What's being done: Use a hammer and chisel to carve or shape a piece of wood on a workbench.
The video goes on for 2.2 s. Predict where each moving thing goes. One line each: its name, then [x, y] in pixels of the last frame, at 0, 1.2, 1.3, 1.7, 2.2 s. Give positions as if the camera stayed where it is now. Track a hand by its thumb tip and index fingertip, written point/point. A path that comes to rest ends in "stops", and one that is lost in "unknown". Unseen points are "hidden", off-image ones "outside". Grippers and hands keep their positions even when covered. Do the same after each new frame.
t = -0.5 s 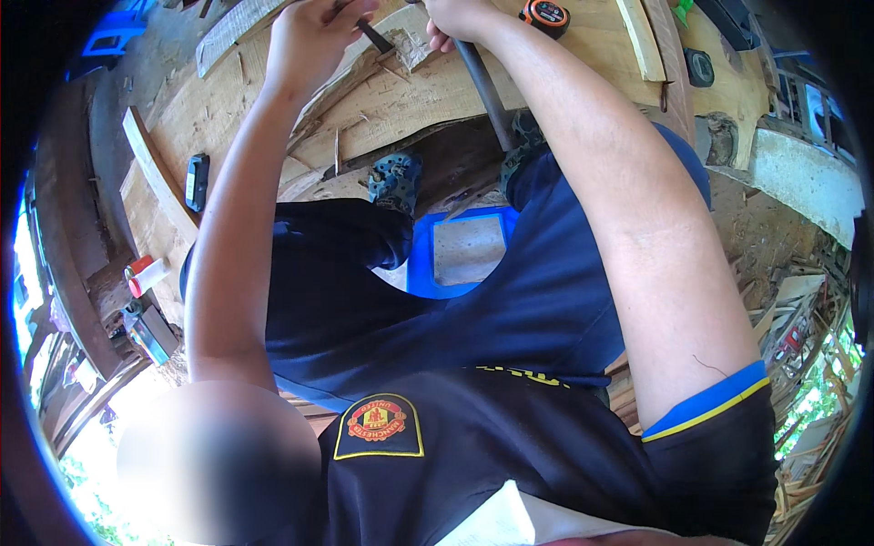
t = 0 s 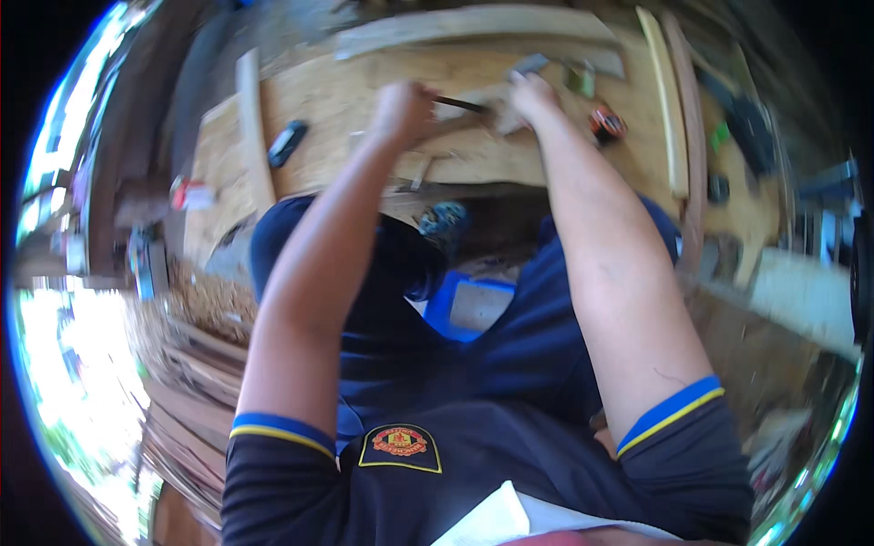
black-handled hammer: [530, 71] [557, 141] [553, 145] [564, 155] [594, 189]
dark metal chisel: [455, 102] [517, 118] [505, 124] [503, 127] [527, 120]
left hand: [472, 96]/[474, 98] [488, 129]/[482, 121] [474, 131]/[471, 120] [481, 125]/[480, 119] [531, 90]/[530, 89]
right hand: [548, 80]/[548, 79] [546, 93]/[543, 115] [543, 94]/[540, 116] [553, 110]/[550, 132] [562, 129]/[566, 158]

